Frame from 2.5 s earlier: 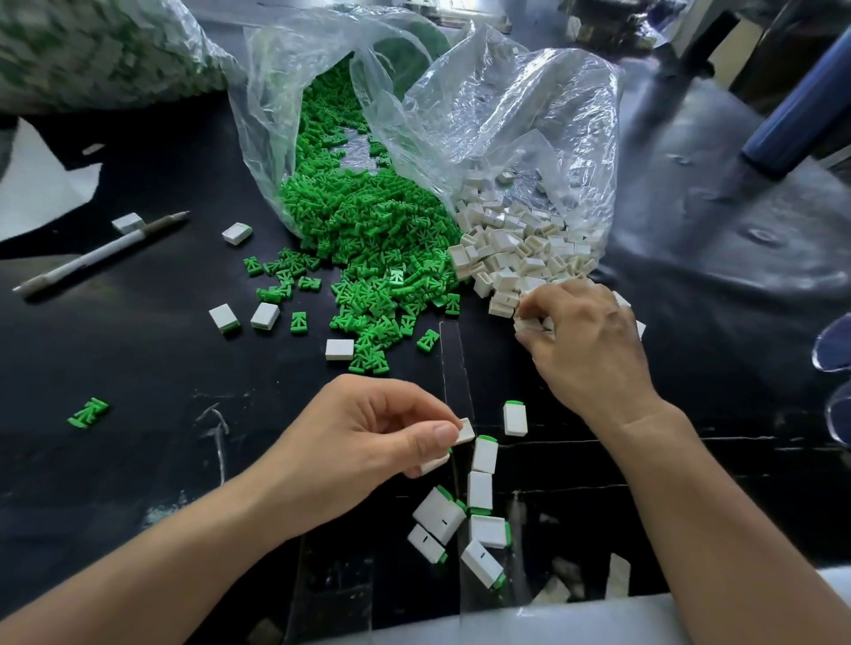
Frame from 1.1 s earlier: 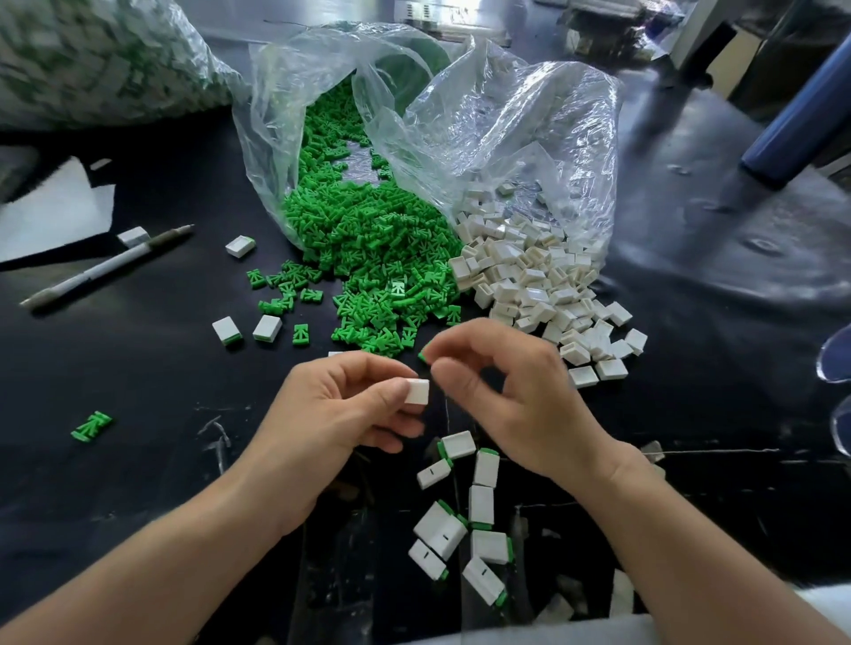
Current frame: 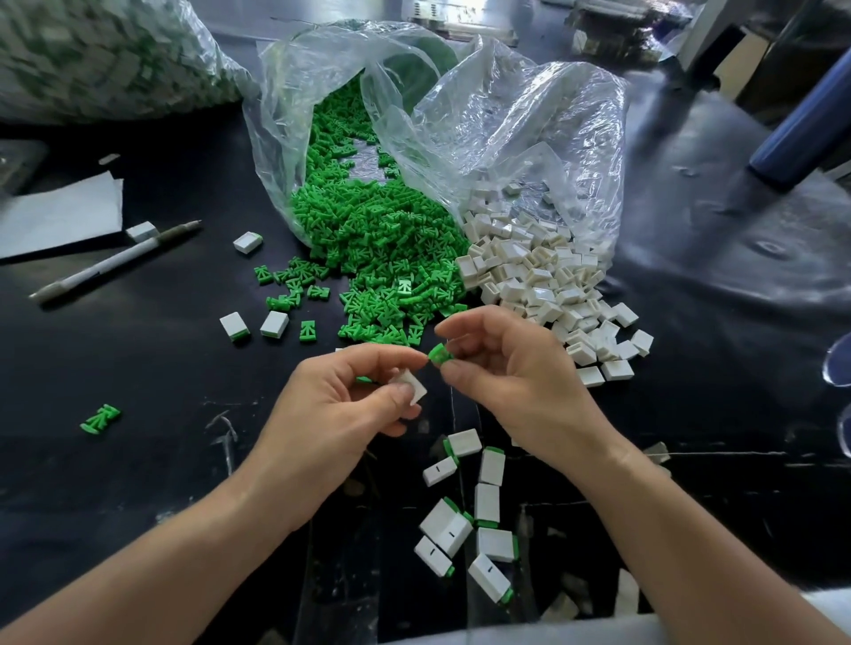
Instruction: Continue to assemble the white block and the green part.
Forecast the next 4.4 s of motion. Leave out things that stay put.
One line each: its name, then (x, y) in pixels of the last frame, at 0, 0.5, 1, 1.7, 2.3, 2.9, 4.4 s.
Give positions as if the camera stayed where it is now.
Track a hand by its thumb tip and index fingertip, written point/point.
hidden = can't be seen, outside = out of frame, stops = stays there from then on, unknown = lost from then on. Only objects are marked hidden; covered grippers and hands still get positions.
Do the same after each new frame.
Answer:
green plastic clip: (439, 355) (446, 361) (431, 383) (427, 370) (430, 399) (443, 382) hidden
left hand: (416, 388)/(434, 366) (428, 405)/(427, 393) (434, 398)/(438, 387) (430, 387)/(432, 378) (434, 414)/(434, 409) (440, 405)/(449, 383) (423, 396)/(453, 383)
right hand: (431, 365)/(429, 332) (432, 361)/(440, 349) (422, 377)/(430, 373) (422, 374)/(427, 394) (427, 394)/(443, 415) (459, 339)/(413, 390) (430, 377)/(415, 419)

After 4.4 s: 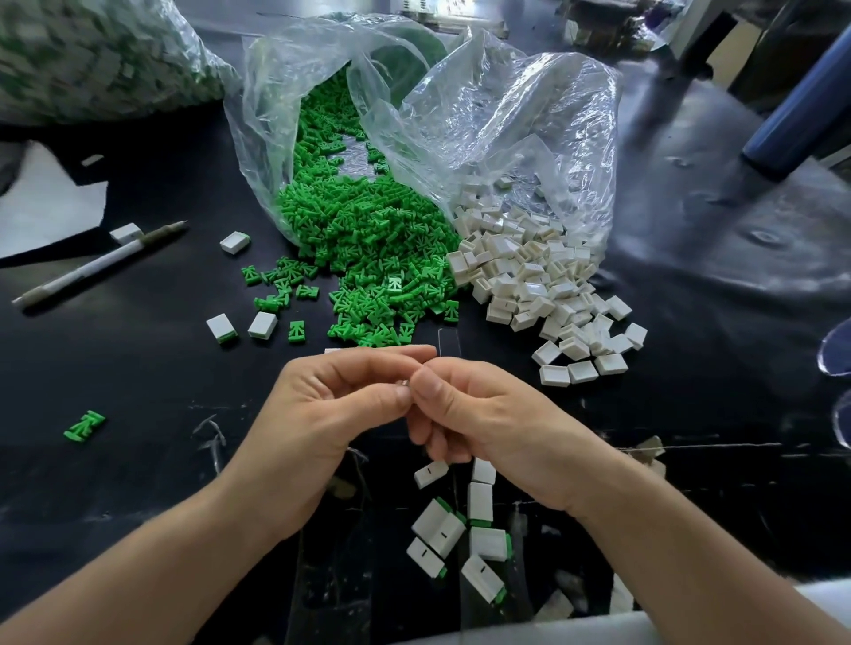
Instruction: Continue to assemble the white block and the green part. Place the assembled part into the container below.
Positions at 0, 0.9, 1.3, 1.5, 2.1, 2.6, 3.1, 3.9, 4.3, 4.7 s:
white plastic block: (403, 386) (402, 392) (418, 421) (427, 436) (455, 485) stops
white plastic block: hidden hidden hidden hidden (564, 305) (532, 296) (405, 379) (404, 397) (406, 392) (404, 383)
left hand: (411, 396)/(441, 382) (412, 403)/(438, 390) (424, 416)/(438, 389) (421, 410)/(437, 382) (472, 467)/(479, 417) (448, 435)/(468, 404) (421, 415)/(443, 371) (424, 418)/(414, 402) (408, 403)/(425, 383) (409, 394)/(409, 380)
right hand: (417, 376)/(404, 419) (393, 379)/(387, 408) (394, 374)/(389, 412) (405, 352)/(403, 421) (541, 302)/(541, 278) (522, 301)/(533, 292) (396, 380)/(417, 370) (432, 356)/(413, 318) (434, 356)/(439, 339) (429, 357)/(420, 348)

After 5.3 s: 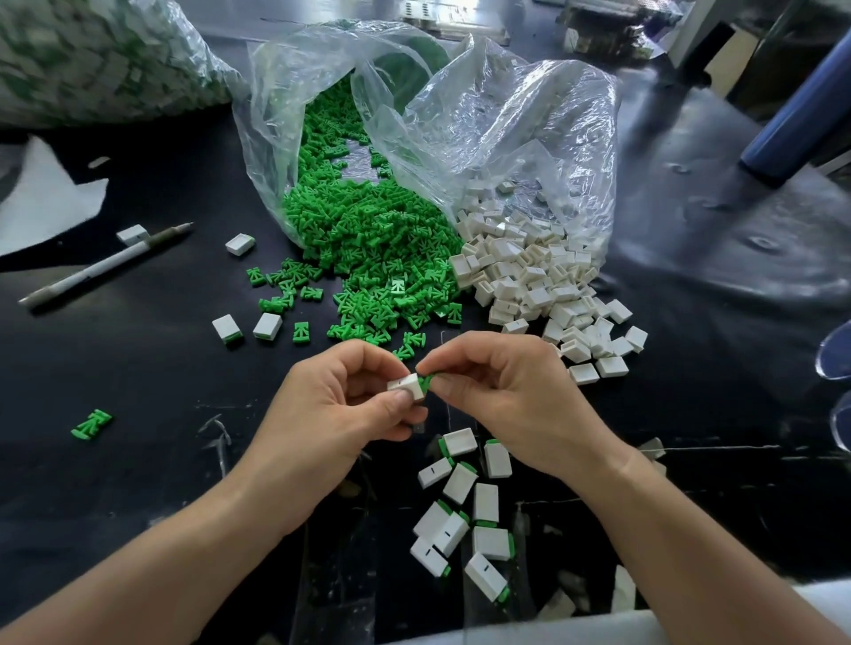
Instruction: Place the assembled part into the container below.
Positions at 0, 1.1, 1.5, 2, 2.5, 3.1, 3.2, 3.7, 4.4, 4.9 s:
white plastic block: (406, 388) (412, 406) (411, 402) (416, 387) (406, 390) (421, 390) (421, 392) (409, 380) hidden hidden
green plastic clip: (424, 383) (425, 404) (427, 399) (434, 386) (426, 382) (417, 377) (416, 379) hidden hidden hidden
left hand: (416, 396)/(417, 384) (430, 423)/(427, 414) (434, 420)/(434, 413) (428, 408)/(436, 398) (431, 407)/(453, 384) (412, 391)/(438, 367) (413, 395)/(438, 369) (419, 398)/(448, 363) (421, 395)/(447, 369) (417, 396)/(447, 376)
right hand: (420, 383)/(406, 372) (429, 393)/(442, 415) (431, 404)/(437, 417) (428, 340)/(376, 419) (422, 366)/(364, 400) (411, 355)/(400, 411) (413, 355)/(402, 415) (421, 376)/(404, 409) (421, 372)/(397, 421) (404, 370)/(387, 399)

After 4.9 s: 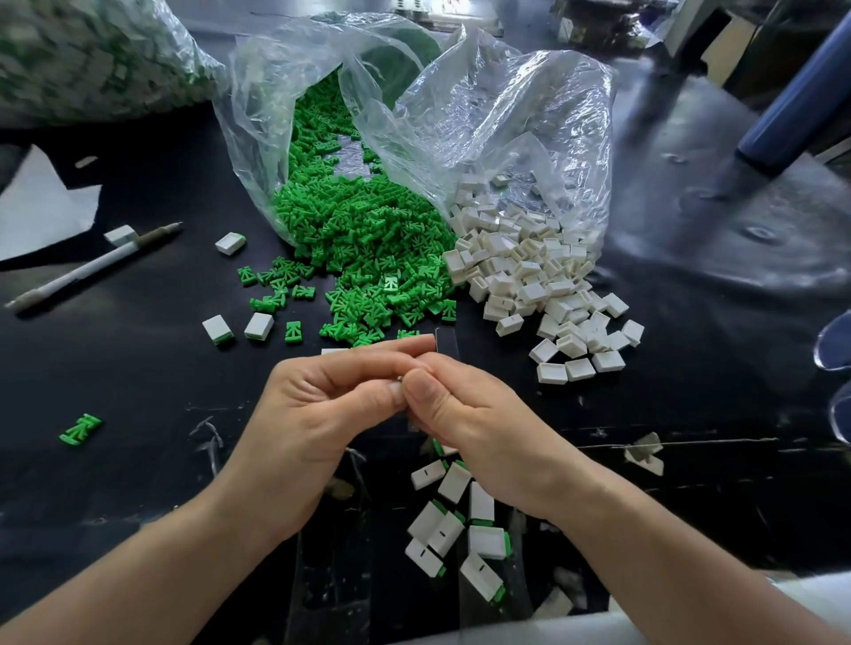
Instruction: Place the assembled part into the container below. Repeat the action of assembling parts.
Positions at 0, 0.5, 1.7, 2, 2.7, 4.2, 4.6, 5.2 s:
white plastic block: (508, 324) (508, 324) (509, 330) (499, 332) (406, 376) (375, 373) (388, 370) (388, 386)
green plastic clip: (448, 310) (448, 310) (448, 310) (448, 310) (448, 310) (448, 323) (433, 351) (410, 380)
left hand: (407, 396)/(439, 375) (410, 397)/(440, 381) (460, 470)/(480, 436) (426, 406)/(443, 387) (415, 388)/(425, 355) (400, 384)/(394, 368) (400, 379)/(413, 354) (418, 393)/(418, 386)
right hand: (395, 369)/(378, 399) (388, 363)/(369, 393) (511, 325)/(511, 305) (497, 320)/(500, 307) (411, 375)/(411, 359) (445, 328)/(446, 320) (430, 345)/(428, 341) (409, 380)/(396, 375)

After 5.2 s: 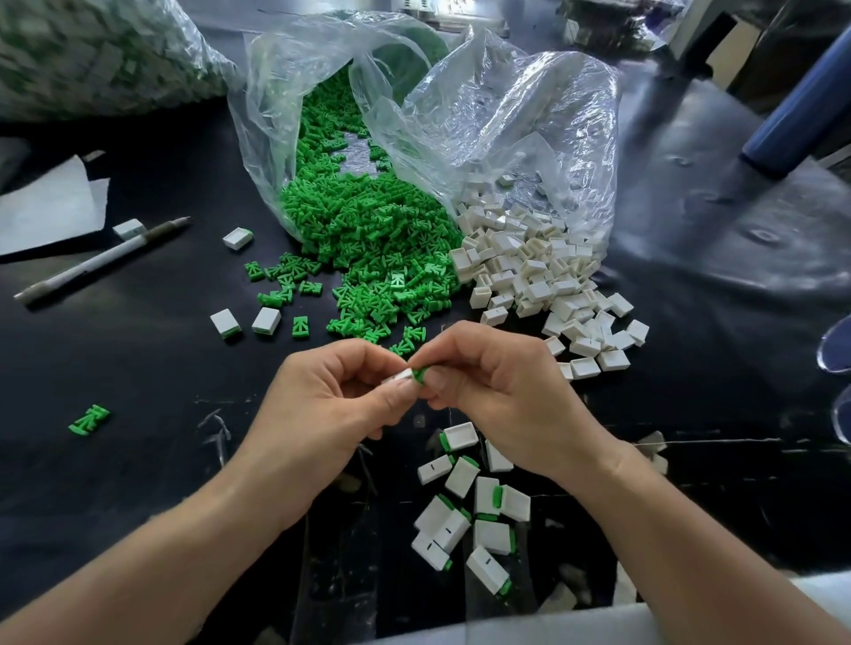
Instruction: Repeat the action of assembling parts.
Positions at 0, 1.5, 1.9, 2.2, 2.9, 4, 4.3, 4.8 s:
white plastic block: (400, 379) (417, 366) hidden hidden hidden hidden (417, 385) (447, 440)
green plastic clip: (419, 375) (434, 361) (419, 373) (418, 365) hidden hidden (417, 373) (451, 442)
left hand: (427, 388)/(426, 381) (425, 394)/(438, 378) (430, 386)/(446, 373) (432, 382)/(454, 370) (422, 397)/(442, 383) (416, 396)/(441, 382) (409, 383)/(440, 374) (486, 462)/(478, 440)
right hand: (416, 375)/(404, 370) (438, 319)/(369, 417) (421, 344)/(381, 418) (415, 340)/(383, 428) (411, 359)/(399, 418) (415, 356)/(392, 404) (425, 334)/(379, 398) (495, 320)/(490, 304)

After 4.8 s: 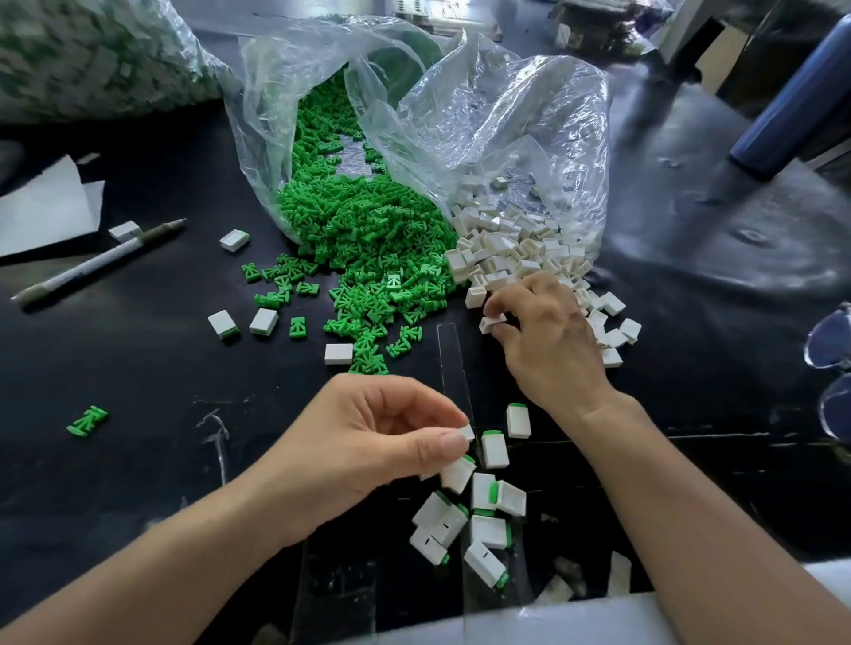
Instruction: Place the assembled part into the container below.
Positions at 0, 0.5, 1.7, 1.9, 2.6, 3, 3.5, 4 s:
white plastic block: (444, 437) (478, 496) stops
green plastic clip: (447, 438) (486, 514) stops
white plastic block: (491, 323) (404, 373) (400, 371) (385, 362) (403, 376) (405, 377) (399, 373) (409, 398)
green plastic clip: (411, 332) (411, 332) (441, 342) (445, 338) (422, 366) (421, 369) (416, 368) (422, 395)
left hand: (482, 457)/(474, 436) (424, 395)/(425, 352) (401, 376)/(422, 362) (399, 372)/(419, 338) (420, 387)/(427, 366) (422, 392)/(429, 376) (419, 387)/(424, 366) (420, 416)/(424, 411)
right hand: (491, 319)/(485, 304) (405, 375)/(409, 356) (442, 346)/(431, 334) (436, 339)/(433, 335) (415, 365)/(409, 357) (415, 371)/(403, 363) (411, 364)/(424, 388) (422, 390)/(440, 409)

